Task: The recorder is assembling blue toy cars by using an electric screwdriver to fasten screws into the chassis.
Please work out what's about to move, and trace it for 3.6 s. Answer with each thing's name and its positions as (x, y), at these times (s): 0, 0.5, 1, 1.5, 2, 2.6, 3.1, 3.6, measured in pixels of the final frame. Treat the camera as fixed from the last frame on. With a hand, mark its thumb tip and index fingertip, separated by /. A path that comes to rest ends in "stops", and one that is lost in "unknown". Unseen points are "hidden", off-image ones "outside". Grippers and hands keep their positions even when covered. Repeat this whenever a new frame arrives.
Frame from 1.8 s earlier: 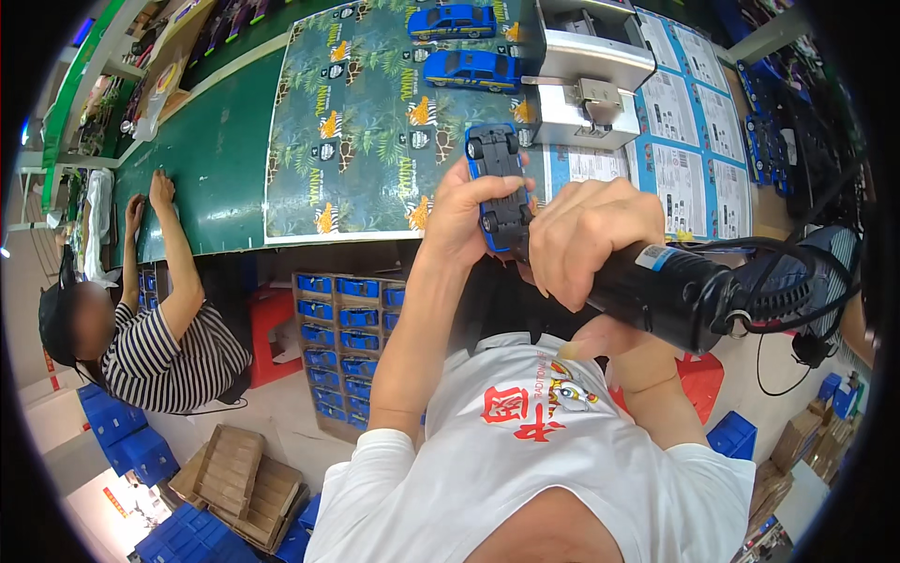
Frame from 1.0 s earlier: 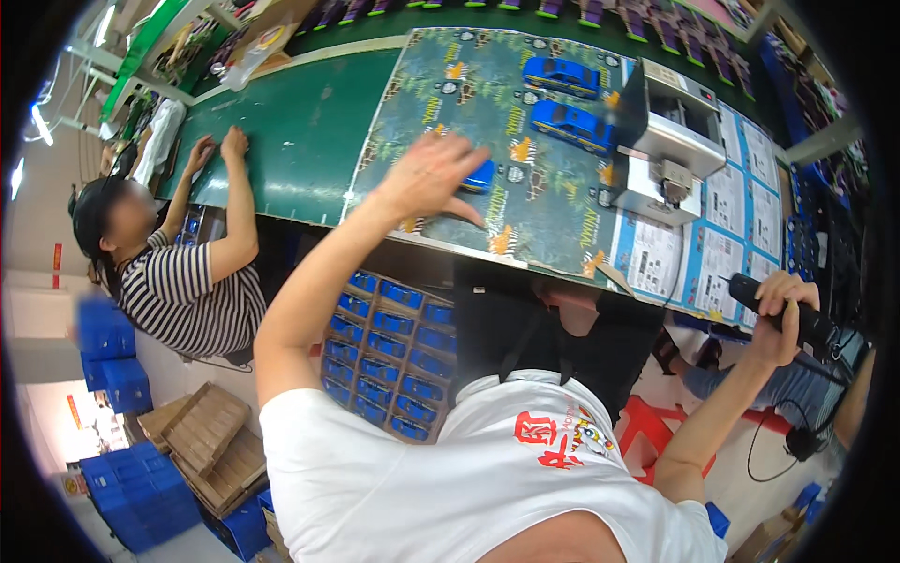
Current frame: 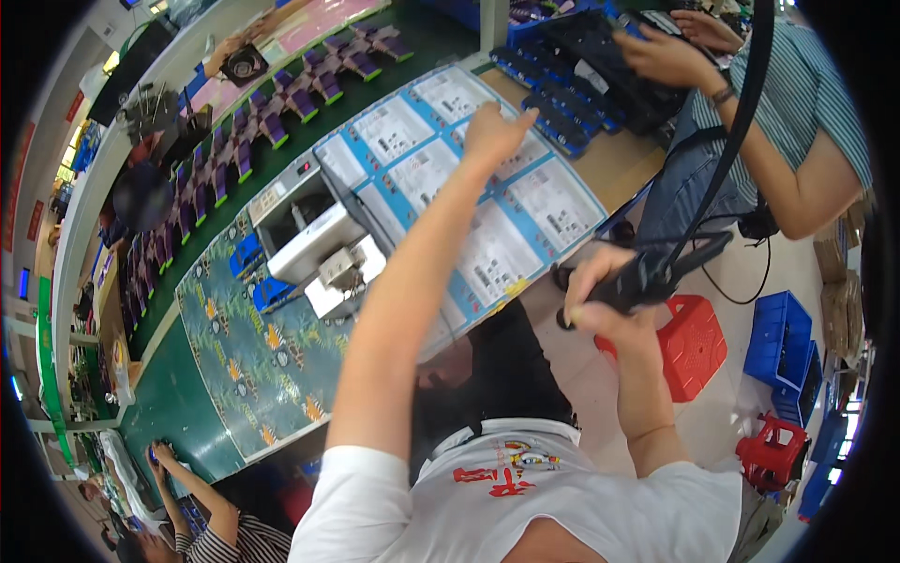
black electric screwdriver: (633, 284) (638, 273) (495, 311) (424, 323) (440, 238) (435, 232) stops
blue toy car: (555, 125) (522, 136) (391, 375) (381, 406) (401, 400) (399, 387) (396, 400) (408, 403)
left hand: (535, 113)/(500, 112) (526, 122)/(507, 118) (350, 340)/(392, 336) (356, 369)/(381, 369) (401, 373)/(405, 364) (413, 377)/(402, 368) (414, 398)/(397, 379) (423, 397)/(400, 370)
right hand: (570, 316)/(586, 299) (583, 309)/(593, 286) (497, 304)/(484, 291) (399, 308)/(410, 301) (420, 283)/(435, 230) (387, 400)/(378, 361) (390, 401)/(375, 381) (392, 388)/(384, 375)

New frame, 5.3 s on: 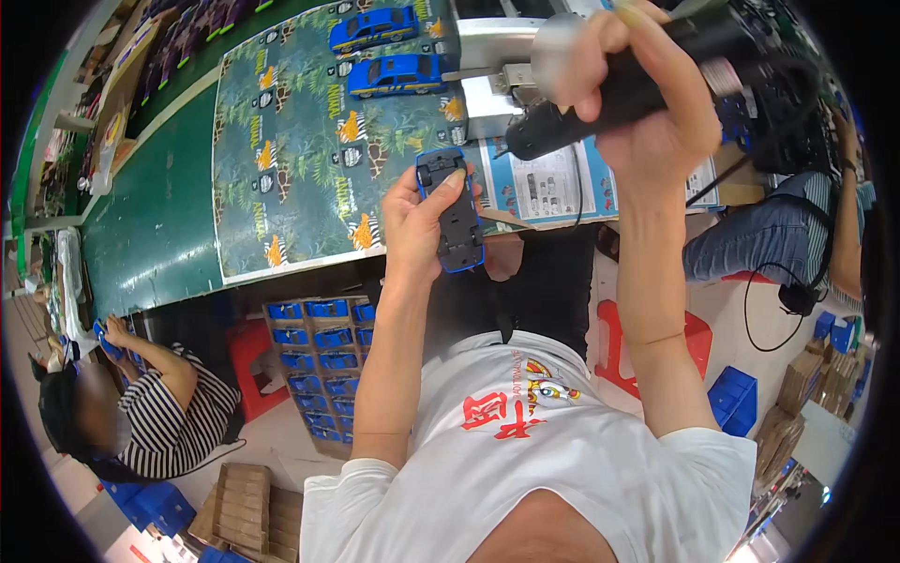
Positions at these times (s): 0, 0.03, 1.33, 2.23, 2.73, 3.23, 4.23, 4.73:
black electric screwdriver: (636, 87) (627, 92) (578, 112) (582, 34) (578, 142) (561, 162) (699, 172) (728, 160)
blue toy car: (451, 210) (448, 211) (456, 212) (422, 176) (408, 187) (403, 186) (311, 168) (135, 217)
left hand: (454, 174)/(454, 165) (456, 174)/(456, 166) (468, 185)/(464, 170) (426, 181)/(402, 137) (438, 176)/(415, 133) (435, 174)/(422, 137) (358, 198)/(332, 128) (460, 186)/(467, 154)
right hand: (625, 18)/(591, 35) (628, 23)/(591, 39) (463, 131)/(488, 124) outside/(538, 12) (508, 146)/(508, 152) (466, 211)/(486, 189) (694, 151)/(690, 147) (699, 141)/(700, 137)

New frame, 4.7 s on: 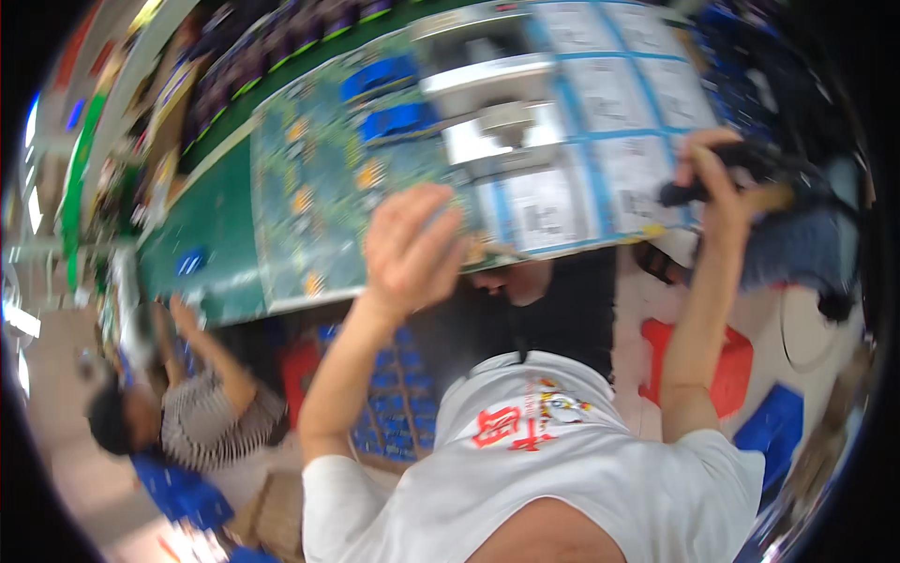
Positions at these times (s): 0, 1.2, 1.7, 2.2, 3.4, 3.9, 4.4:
black electric screwdriver: (731, 172) (765, 269) (609, 126) (536, 73) (550, 204) (600, 157) (519, 81)
blue toy car: hidden (549, 259) (470, 285) (469, 271) (476, 279) (451, 252) (436, 235)
left hand: (459, 226)/(456, 199) (527, 211)/(553, 206) (476, 217)/(505, 238) (470, 209)/(501, 228) (513, 241)/(512, 234) (462, 210)/(470, 200) (456, 220)/(442, 191)
right hand: (698, 155)/(700, 150) (796, 280)/(774, 237) (563, 81)/(567, 78) (460, 58)/(481, 75) (471, 218)/(495, 206) (598, 107)/(565, 97) (431, 56)/(461, 78)

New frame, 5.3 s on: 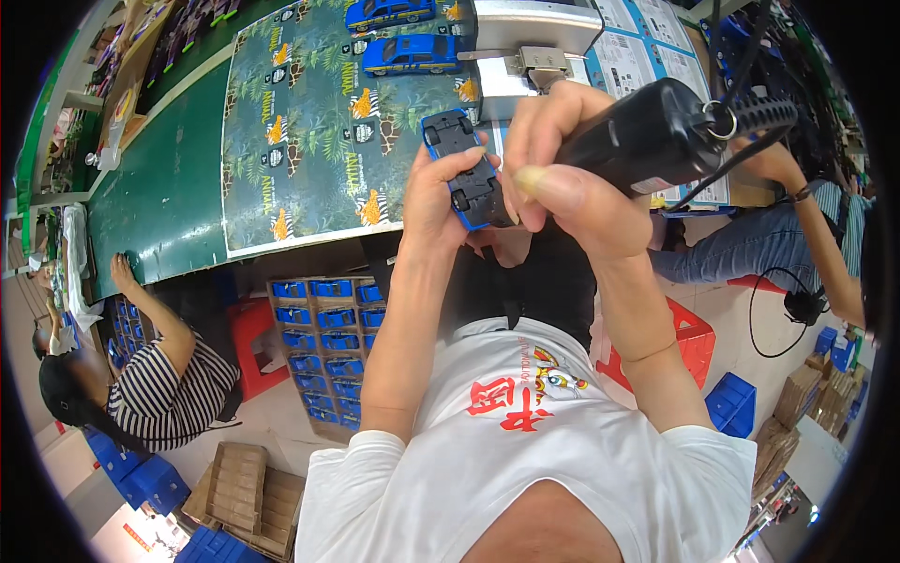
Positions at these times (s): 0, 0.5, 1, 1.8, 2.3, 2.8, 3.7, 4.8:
black electric screwdriver: (619, 148) (615, 146) (620, 155) (688, 141) (694, 147) (742, 220) (787, 259) (670, 50)
blue toy car: (465, 170) (460, 168) (463, 171) (386, 109) (174, 178) (174, 178) hidden hidden
blue toy car: hidden hidden hidden hidden hidden (773, 134) (615, 191) (479, 183)
left hand: (472, 152)/(464, 129) (466, 152)/(468, 133) (469, 148)/(474, 132) (404, 128)/(401, 86) (293, 201)/(261, 159) (666, 135)/(656, 111) (566, 153)/(567, 145) (473, 138)/(496, 156)
right hand: (543, 172)/(549, 160) (541, 195)/(535, 165) (550, 210)/(533, 172) (653, 110)/(662, 112) (669, 118)/(673, 118) (716, 198)/(719, 195) (788, 249)/(782, 237) (597, 10)/(611, 15)

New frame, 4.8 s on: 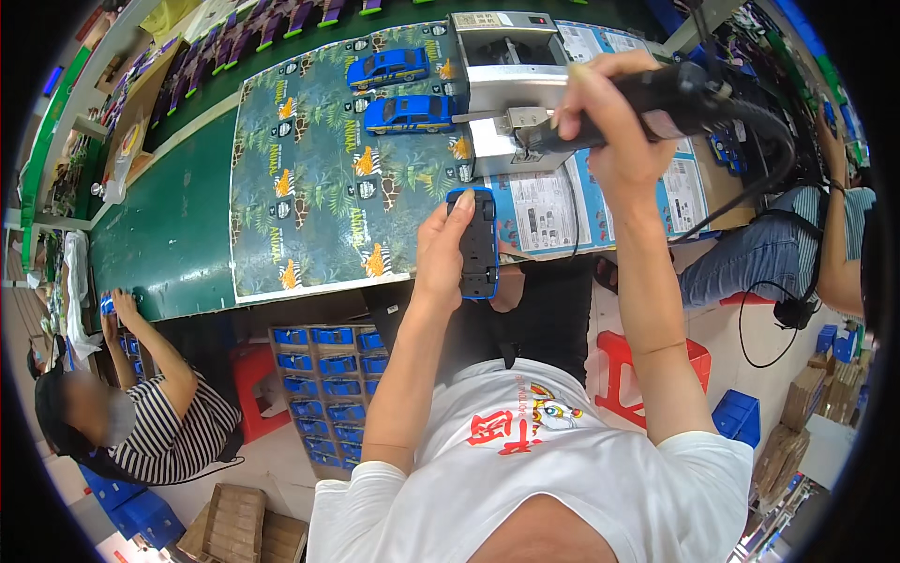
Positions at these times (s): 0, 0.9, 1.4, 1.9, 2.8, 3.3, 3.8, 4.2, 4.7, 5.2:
black electric screwdriver: (633, 110) (598, 158) (580, 175) (645, 172) (632, 145) (583, 95) (619, 107) (597, 112) (571, 197) (560, 203)
blue toy car: (474, 243) (470, 250) (469, 249) (449, 241) (429, 220) stops
left hand: (465, 196)/(486, 211) (491, 217)/(492, 208) (494, 218)/(495, 210) (438, 197)/(443, 189) (452, 208)/(428, 176) (445, 208)/(434, 184) (451, 207)/(438, 182) (455, 209)/(442, 187) (458, 206)/(440, 181) (451, 201)/(447, 183)
right hand: (569, 81)/(581, 83) (570, 141)/(559, 139) (513, 183)/(532, 174) (652, 155)/(619, 133) (633, 113)/(606, 111) (515, 76)/(528, 91) (629, 111)/(622, 104) (553, 82)/(546, 88) (505, 206)/(512, 201) (476, 245)/(496, 224)

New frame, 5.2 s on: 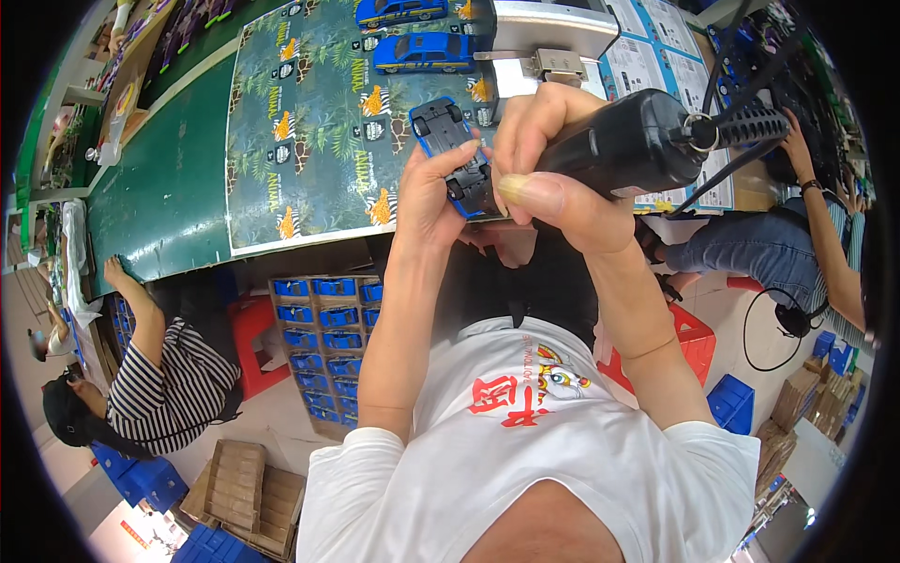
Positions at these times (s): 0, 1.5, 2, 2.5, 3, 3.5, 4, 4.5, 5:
black electric screwdriver: (607, 152) (745, 133) (739, 144) (792, 225) (768, 237) (825, 177) (719, 40) outside (687, 87)
blue toy car: (456, 158) (123, 155) stops
blue toy car: hidden hidden hidden (798, 156) (747, 115) (626, 195) (522, 179) (518, 177) (515, 187)
left hand: (470, 145)/(465, 126) (444, 170)/(441, 157) (550, 195)/(552, 189) (700, 60)/(694, 39) (735, 109)/(714, 84) (544, 144)/(562, 152) (490, 149)/(496, 152) (500, 151)/(506, 148) (517, 157)/(518, 149)
right hand: (506, 191)/(529, 168) (718, 103)/(717, 107) (711, 112)/(712, 116) (777, 199)/(771, 198) (749, 258)/(754, 236) (827, 132)/(813, 121) outside outside/(588, 0) (642, 50)/(625, 51)

